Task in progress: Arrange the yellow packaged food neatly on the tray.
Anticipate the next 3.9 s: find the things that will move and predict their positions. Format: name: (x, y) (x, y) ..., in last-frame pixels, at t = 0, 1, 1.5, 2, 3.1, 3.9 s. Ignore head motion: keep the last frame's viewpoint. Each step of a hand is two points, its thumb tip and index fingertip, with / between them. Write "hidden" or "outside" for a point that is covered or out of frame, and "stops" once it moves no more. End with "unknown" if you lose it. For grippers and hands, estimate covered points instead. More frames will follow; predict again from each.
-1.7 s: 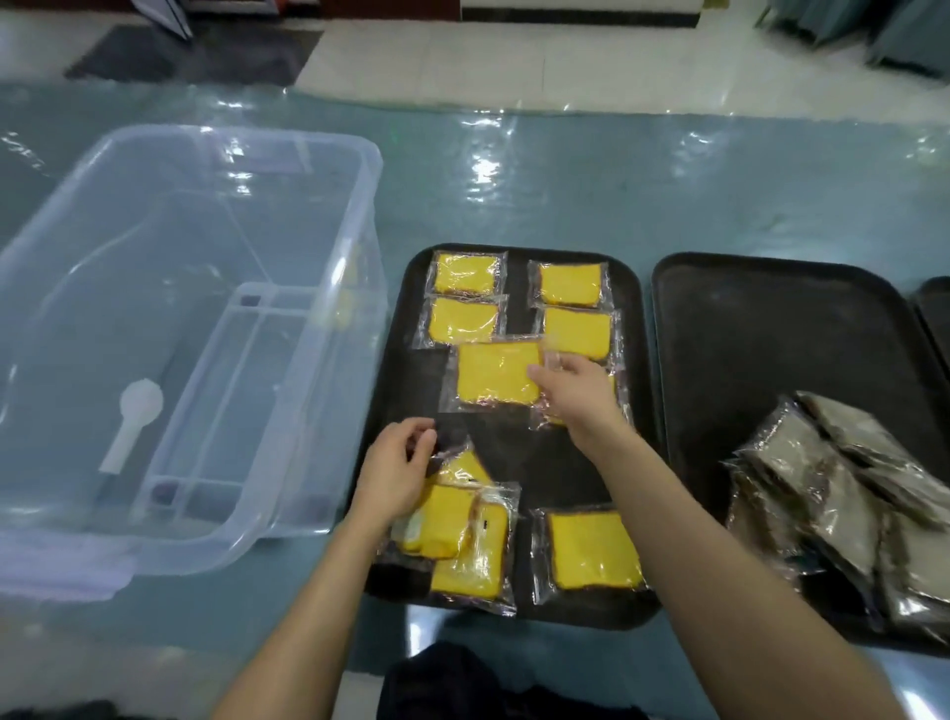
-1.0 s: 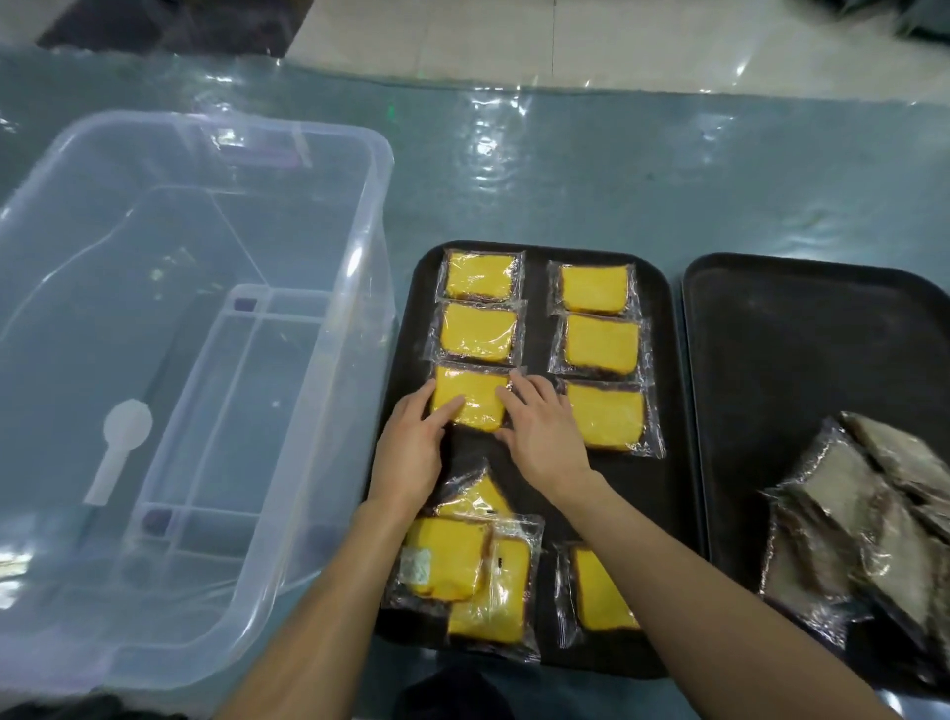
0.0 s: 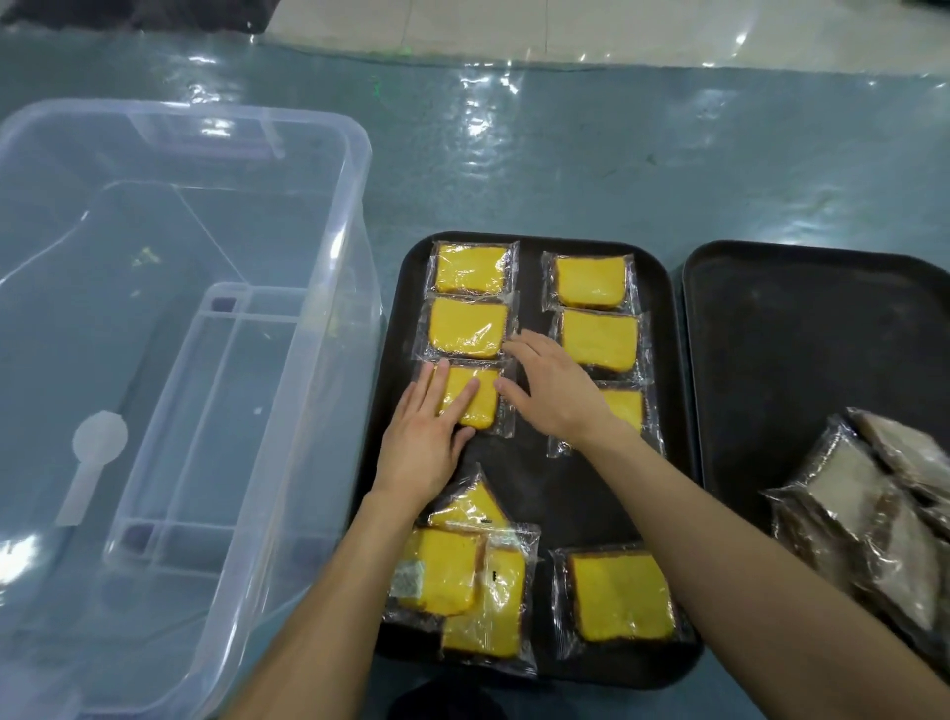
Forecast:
yellow packaged bread slice: (620, 595) (625, 569) (616, 540) (598, 496) (596, 487) (596, 487)
yellow packaged bread slice: (490, 601) (490, 601) (490, 601) (490, 601) (463, 596) (543, 464)
left hand: (472, 422)/(472, 370) (549, 466)/(600, 441) (573, 460)/(586, 432) (548, 514)/(535, 476) (410, 572)/(416, 504) (493, 474)/(499, 453)
right hand: (497, 376)/(508, 339) (618, 543)/(627, 490) (610, 580)/(634, 480) (601, 531)/(609, 474) (470, 590)/(502, 520) (567, 478)/(579, 443)

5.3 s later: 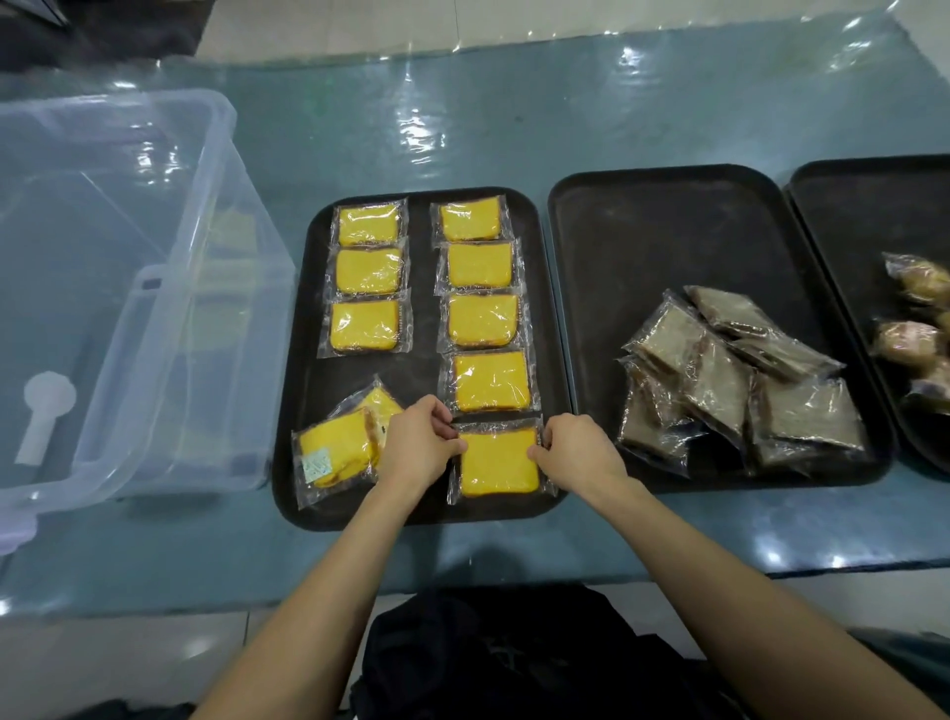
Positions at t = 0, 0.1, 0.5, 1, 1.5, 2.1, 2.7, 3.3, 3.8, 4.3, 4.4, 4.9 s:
yellow packaged bread slice: (378, 416) (378, 416) (382, 429) (390, 431) (373, 429) (353, 378) (360, 407) (376, 358) (361, 392) (357, 385) (358, 386) (351, 390)
yellow packaged bread slice: (335, 448) (335, 448) (330, 447) (323, 445) (333, 455) (333, 482) stops
left hand: (466, 446)/(451, 425) (467, 443)/(452, 424) (399, 414)/(379, 379) (410, 436)/(401, 390) (359, 471)/(330, 422) (321, 455)/(332, 431) (341, 430)/(323, 400) (357, 375)/(341, 358) (336, 417)/(323, 389) (316, 416)/(331, 392) (315, 415)/(329, 393) (346, 482)/(332, 454)
right hand: (534, 446)/(551, 455) (537, 442)/(553, 448) (492, 385)/(490, 367) (512, 332)/(499, 296) (382, 432)/(403, 397) (374, 376)/(380, 363) (384, 441)/(389, 358) (388, 320)/(398, 314) (394, 411)/(410, 381) (392, 402)/(401, 353) (391, 401)/(400, 350) (387, 412)/(383, 403)

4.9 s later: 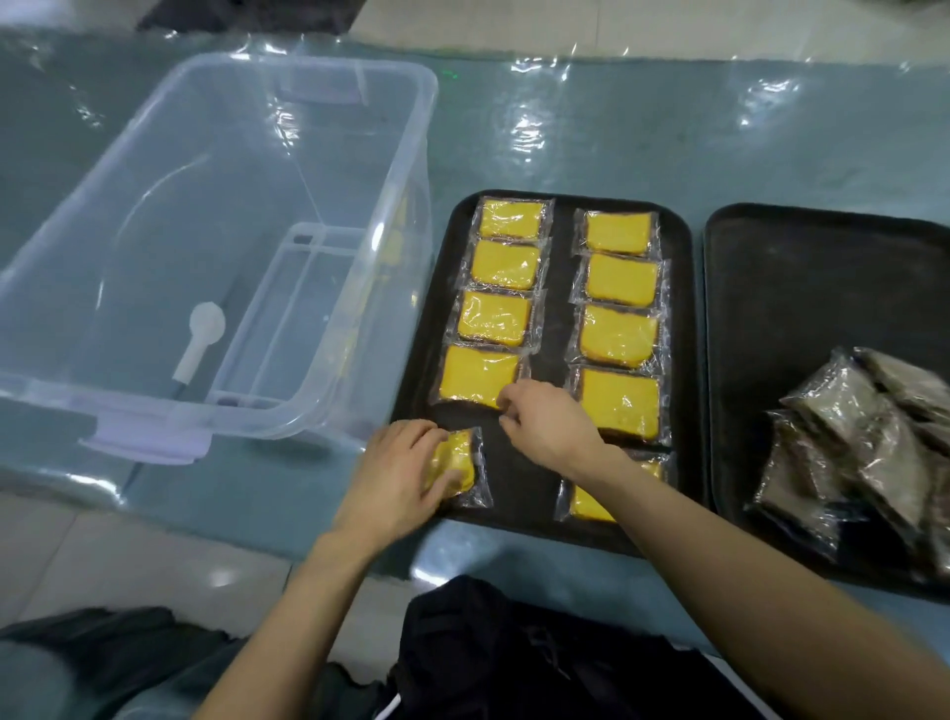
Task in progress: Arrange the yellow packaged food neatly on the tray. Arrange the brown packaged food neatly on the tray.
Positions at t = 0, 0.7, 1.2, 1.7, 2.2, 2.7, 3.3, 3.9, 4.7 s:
yellow packaged bread slice: (609, 491) (609, 491) (609, 491) (609, 491) (609, 491) (609, 491) (630, 493) (610, 471) (610, 471)
yellow packaged bread slice: (444, 466) (429, 446) (493, 492) (474, 459) (470, 456) (472, 460) (466, 454) stops
left hand: (455, 470)/(443, 438) (426, 465)/(424, 449) (440, 458)/(451, 455) (422, 438)/(424, 443) (407, 457)/(430, 437) (465, 442)/(469, 408) (522, 416)/(510, 359) (564, 398)/(559, 380) (819, 396)/(789, 407)
right hand: (506, 410)/(501, 400) (484, 472)/(501, 453) (502, 452)/(500, 442) (515, 477)/(530, 445) (522, 460)/(531, 430) (523, 449)/(524, 446) (557, 467)/(569, 448) (658, 453)/(663, 455) (912, 395)/(900, 390)

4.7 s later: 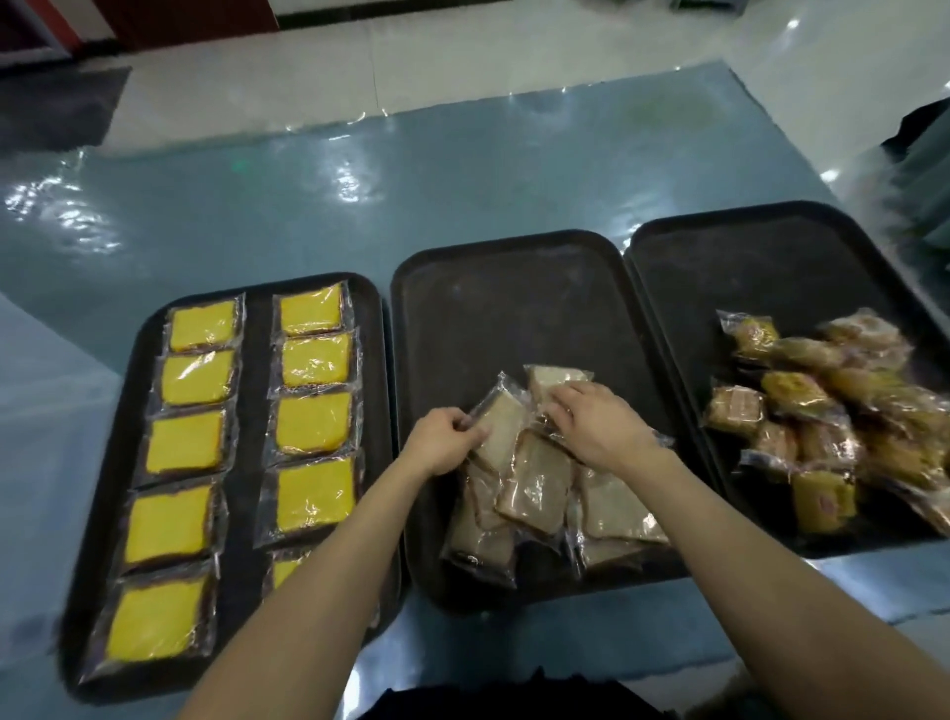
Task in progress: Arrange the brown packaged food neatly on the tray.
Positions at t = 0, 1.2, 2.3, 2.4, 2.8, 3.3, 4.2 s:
brown packaged bread slice: (500, 426) (449, 286) (447, 278) stops
brown packaged bread slice: (558, 395) (558, 395) (545, 399) (547, 392) (561, 358) (545, 287) (544, 264)
left hand: (491, 424)/(475, 439) (440, 312)/(425, 288) (480, 410)/(485, 383) (474, 426)/(483, 391) (465, 426)/(485, 392) (477, 360)/(463, 329) (497, 313)/(471, 274)
right hand: (551, 403)/(557, 394) (480, 300)/(486, 293) (542, 389)/(574, 392) (551, 376)/(570, 384) (589, 353)/(596, 350) (537, 317)/(548, 275) (526, 285)/(528, 254)

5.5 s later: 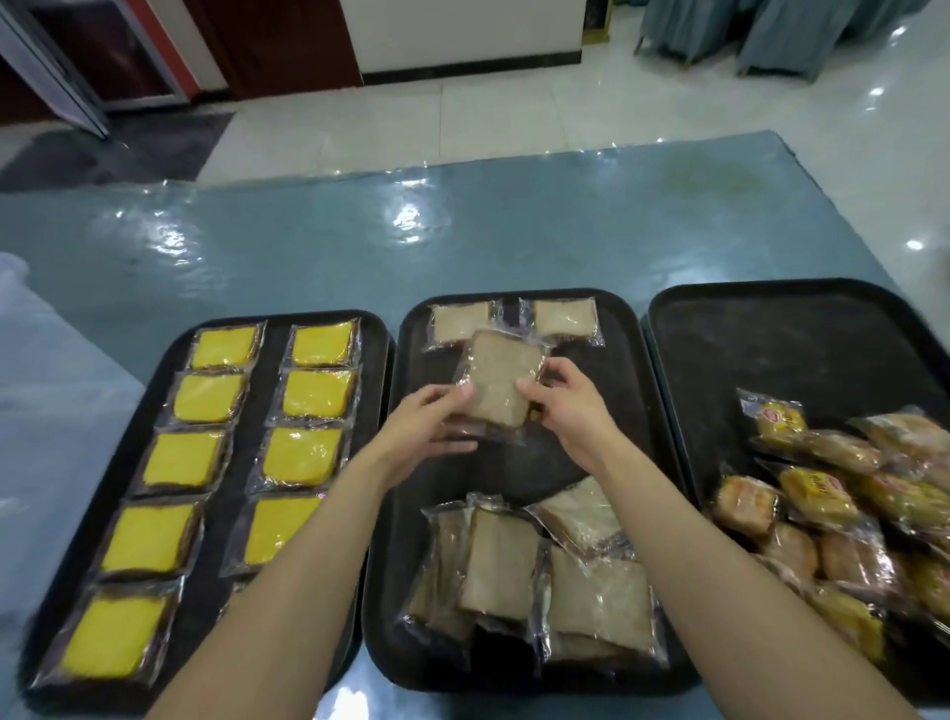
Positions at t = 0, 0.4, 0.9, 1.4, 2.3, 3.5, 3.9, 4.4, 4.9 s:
brown packaged bread slice: (499, 379) (538, 375) (559, 382) (567, 372) stops
brown packaged bread slice: (583, 517) (583, 517) (583, 517) (583, 517) (583, 517) (458, 372) stops
brown packaged bread slice: (499, 564) (499, 564) (499, 564) (499, 564) (499, 564) (499, 564) (499, 564) (500, 569) (555, 452)
left hand: (476, 391)/(472, 398) (500, 398)/(494, 386) (513, 435)/(495, 386) (514, 436)/(497, 385) (513, 436)/(496, 386) (419, 389)/(414, 377) (427, 408)/(437, 390) (460, 496)/(456, 510) (462, 494)/(457, 488)
right hand: (515, 386)/(524, 369) (559, 388)/(571, 380) (542, 412)/(552, 367) (556, 398)/(563, 357) (578, 404)/(579, 398) (503, 378)/(502, 345) (483, 400)/(490, 379) (503, 551)/(514, 528) (586, 466)/(588, 457)

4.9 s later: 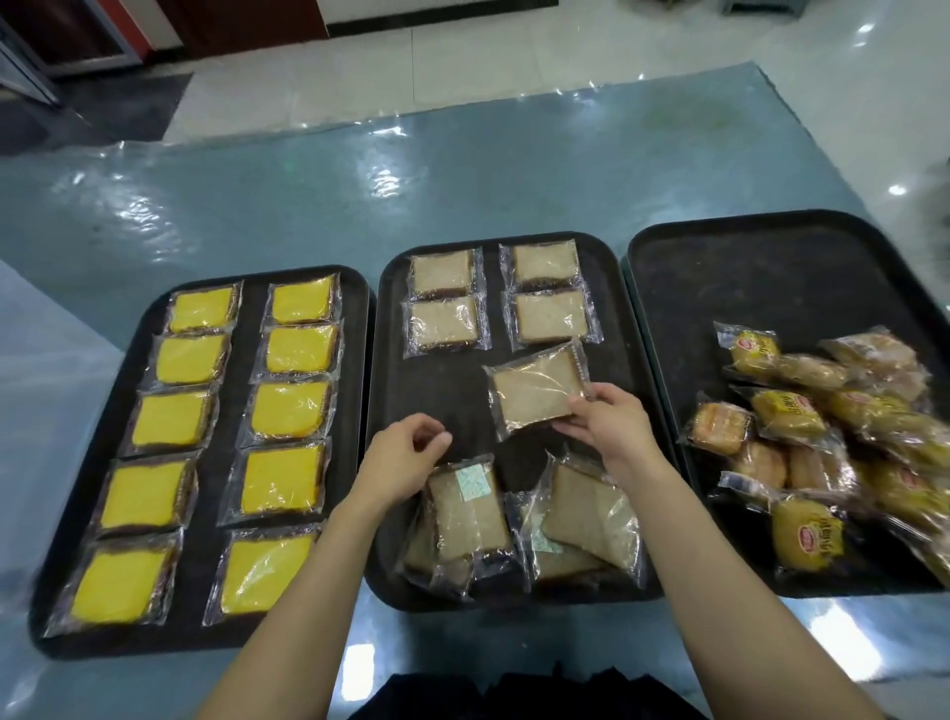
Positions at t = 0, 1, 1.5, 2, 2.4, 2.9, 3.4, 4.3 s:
brown packaged bread slice: (537, 389) (446, 384) stops
brown packaged bread slice: (592, 514) (592, 514) (592, 514) (580, 476) (557, 462) (555, 391) (560, 384) (562, 383)
left hand: (449, 435)/(444, 430) (417, 390)/(404, 378) (477, 431)/(455, 426) (472, 474)/(459, 452) (520, 458)/(525, 447) (514, 432)/(500, 418) (509, 454)/(496, 433) (497, 464)/(498, 431)
right hand: (567, 402)/(570, 393) (512, 420)/(521, 396) (534, 410)/(539, 410) (566, 445)/(582, 426) (556, 413)/(575, 396) (586, 417)/(595, 403) (593, 395)/(605, 396) (586, 428)/(611, 412)

